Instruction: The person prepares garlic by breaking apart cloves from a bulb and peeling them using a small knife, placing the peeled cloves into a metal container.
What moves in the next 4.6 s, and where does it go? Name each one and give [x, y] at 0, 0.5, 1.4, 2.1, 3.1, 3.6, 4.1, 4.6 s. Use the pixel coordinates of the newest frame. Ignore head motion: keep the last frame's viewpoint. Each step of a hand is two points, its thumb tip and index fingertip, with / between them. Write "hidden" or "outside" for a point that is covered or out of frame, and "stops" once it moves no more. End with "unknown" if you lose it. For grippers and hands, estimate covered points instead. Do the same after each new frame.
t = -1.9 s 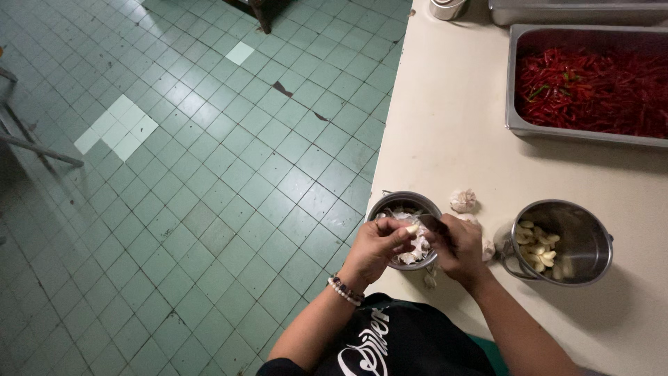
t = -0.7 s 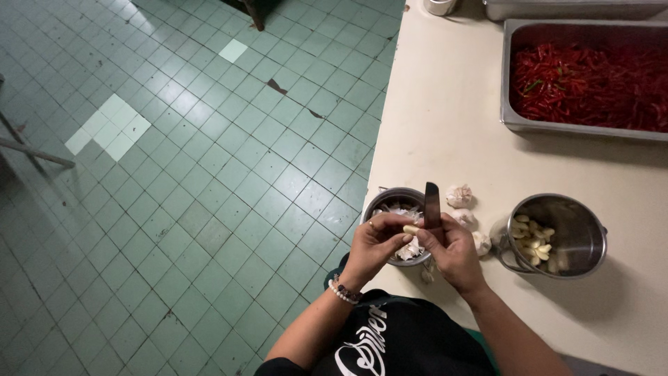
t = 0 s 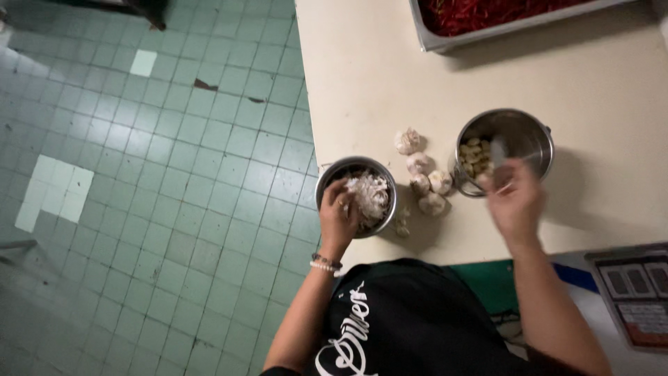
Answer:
small knife with pink handle: [500, 162] [408, 211] [397, 171] [415, 221] [385, 195] [386, 191] [378, 189] [366, 196]
garlic clove: hidden hidden [375, 195] [364, 189] [374, 215] [372, 207] [366, 196] [349, 186]
left hand: [353, 200]/[353, 192] [356, 195]/[357, 184] [373, 198]/[375, 195] [359, 192]/[364, 182] [373, 217]/[376, 208] [371, 204]/[374, 202] [368, 193]/[374, 195] [344, 189]/[346, 183]
right hand: [483, 174]/[499, 164] [403, 226]/[406, 216] [381, 193]/[382, 191] [417, 236]/[423, 232] [378, 212]/[380, 202] [378, 200]/[381, 197] [376, 197]/[382, 192] [363, 198]/[375, 199]

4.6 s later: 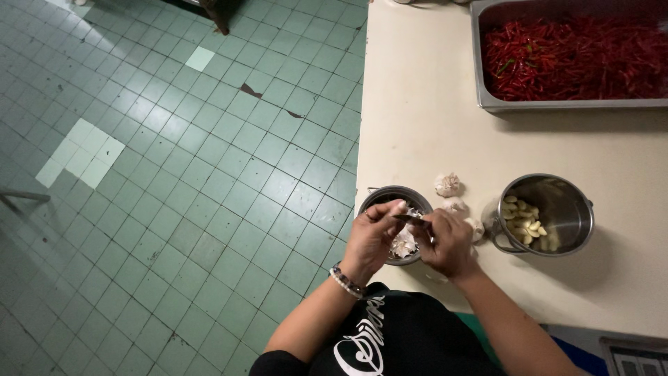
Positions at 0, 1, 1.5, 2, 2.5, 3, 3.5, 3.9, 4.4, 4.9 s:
small knife with pink handle: [415, 220] [415, 209] [417, 212] [405, 242] [415, 207] [416, 211] [411, 222] [412, 208] [423, 207] [428, 221]
garlic clove: [401, 208] [407, 217] [409, 221] [405, 210] [404, 214] [407, 218] [401, 209] [404, 217] [409, 219] [416, 230]
left hand: [396, 210]/[399, 204] [401, 221]/[400, 213] [408, 228]/[408, 223] [396, 209]/[396, 201] [398, 215]/[402, 210] [406, 222]/[407, 217] [390, 212]/[390, 213] [401, 220]/[400, 208] [405, 225]/[406, 215] [412, 232]/[416, 225]
right hand: [412, 221]/[424, 225] [408, 224]/[415, 221] [415, 223]/[423, 224] [403, 243]/[419, 245] [410, 217]/[419, 212] [412, 216]/[422, 216] [404, 230]/[413, 228] [412, 217]/[416, 218] [417, 224]/[416, 227] [426, 224]/[426, 226]

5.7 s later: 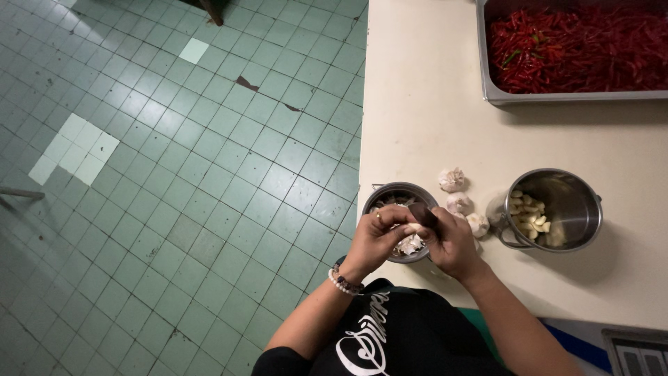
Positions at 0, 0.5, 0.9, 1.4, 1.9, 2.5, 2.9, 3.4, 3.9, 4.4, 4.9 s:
small knife with pink handle: [424, 215] [419, 224] [422, 230] [420, 209] [418, 214] [416, 221] [415, 228] [410, 226] [412, 230] [423, 221] [414, 230]
garlic clove: [414, 227] [410, 230] [405, 214] [400, 213] [406, 223] [405, 227] [403, 234] [405, 233] [402, 239] [398, 229] [401, 238]
left hand: [413, 229]/[416, 225] [414, 232]/[420, 227] [403, 216]/[402, 210] [391, 217]/[389, 212] [404, 227]/[405, 217] [406, 232]/[400, 198] [408, 235]/[397, 195] [403, 237]/[393, 190] [406, 237]/[398, 188] [396, 231]/[395, 191] [404, 237]/[401, 196]
right hand: [418, 226]/[425, 223] [414, 230]/[430, 230] [416, 230]/[428, 232] [427, 232]/[424, 224] [410, 227]/[414, 220] [413, 232]/[429, 226] [413, 237]/[429, 236] [413, 233]/[430, 227] [414, 239]/[423, 239] [415, 239]/[431, 233] [409, 240]/[423, 237]

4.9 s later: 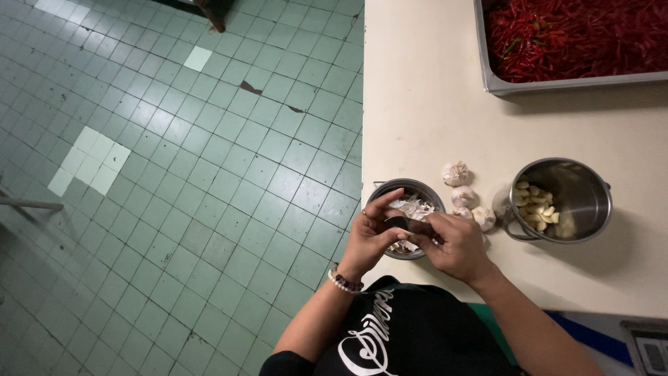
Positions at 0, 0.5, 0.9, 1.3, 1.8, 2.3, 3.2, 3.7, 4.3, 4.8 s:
small knife with pink handle: [415, 226] [421, 214] [418, 212] [425, 208] [419, 211] [431, 207] [439, 212] [548, 283] [449, 248] [447, 240]
garlic clove: [403, 234] [400, 223] [407, 222] [403, 216] [407, 221] [413, 219] [389, 209] [537, 217] hidden hidden
left hand: [406, 233]/[401, 192] [402, 227]/[396, 196] [402, 228]/[403, 219] [397, 221]/[398, 214] [404, 225]/[404, 220] [403, 224]/[401, 219] [388, 206]/[388, 207] [533, 221]/[536, 198] [423, 210]/[426, 196] [414, 218]/[418, 208]
right hand: [411, 236]/[425, 232] [406, 234]/[426, 225] [415, 221]/[428, 223] [420, 220]/[432, 224] [413, 219]/[425, 222] [431, 218]/[432, 224] [428, 230]/[439, 220] [517, 288]/[524, 287] [460, 264]/[459, 254] [448, 245]/[449, 240]

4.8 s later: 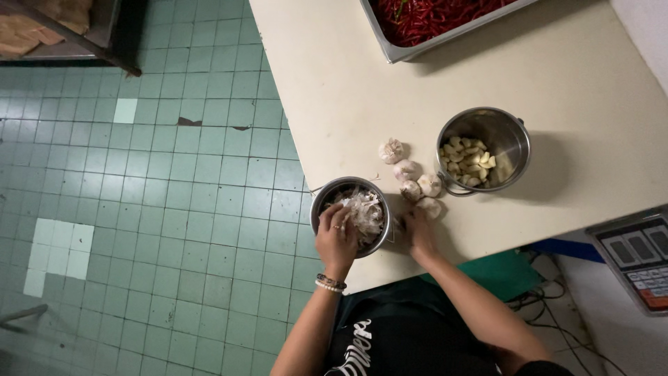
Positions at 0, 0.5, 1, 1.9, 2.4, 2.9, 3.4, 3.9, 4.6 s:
small knife with pink handle: [400, 218] [413, 207] [363, 194] [351, 234] [357, 234] [359, 236] [349, 222] [353, 210] [344, 217]
garlic clove: hidden [401, 207] [345, 217] [347, 244] [348, 251] [347, 254] [342, 230] [318, 215] [332, 223]
left hand: [348, 219]/[347, 209] [359, 219]/[358, 206] [337, 219]/[338, 207] [346, 246]/[345, 233] [351, 250]/[344, 247] [352, 254]/[343, 251] [334, 234]/[333, 230] [314, 219]/[318, 210] [331, 226]/[329, 222]
right hand: [402, 223]/[401, 218] [405, 212]/[407, 207] [366, 211]/[364, 208] [354, 239]/[354, 230] [354, 245]/[349, 233] [353, 246]/[359, 239] [350, 230]/[370, 225] [358, 225]/[365, 220] [344, 228]/[349, 225]

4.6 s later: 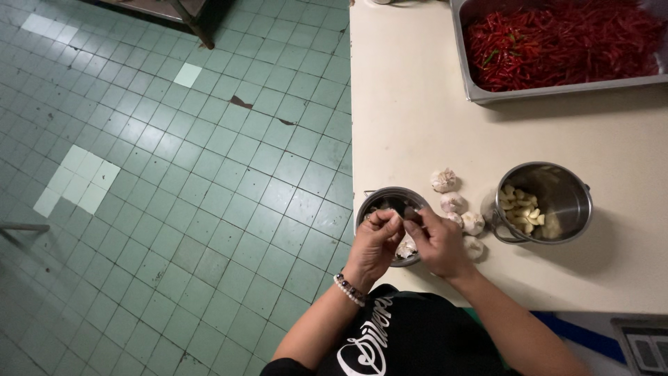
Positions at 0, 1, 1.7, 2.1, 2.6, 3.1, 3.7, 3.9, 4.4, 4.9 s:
small knife with pink handle: [410, 213] [412, 215] [423, 210] [417, 209] [421, 211] [406, 218] [414, 216] [411, 215] [430, 232] [426, 209]
garlic clove: [396, 216] [403, 220] [412, 215] [408, 218] [402, 213] [400, 225] [406, 223] [405, 224] [407, 219] [410, 222]
left hand: [394, 218]/[391, 214] [400, 222]/[401, 220] [406, 221]/[408, 217] [404, 218]/[402, 212] [396, 215]/[399, 203] [401, 224]/[399, 222] [405, 226]/[403, 222] [407, 224]/[406, 222] [400, 217]/[406, 212] [404, 227]/[409, 211]
right hand: [409, 222]/[410, 223] [412, 221]/[424, 218] [416, 217]/[426, 216] [416, 218]/[424, 223] [410, 227]/[424, 221] [405, 229]/[417, 226] [410, 227]/[421, 224] [410, 227]/[418, 228] [414, 244]/[427, 234] [421, 224]/[420, 227]

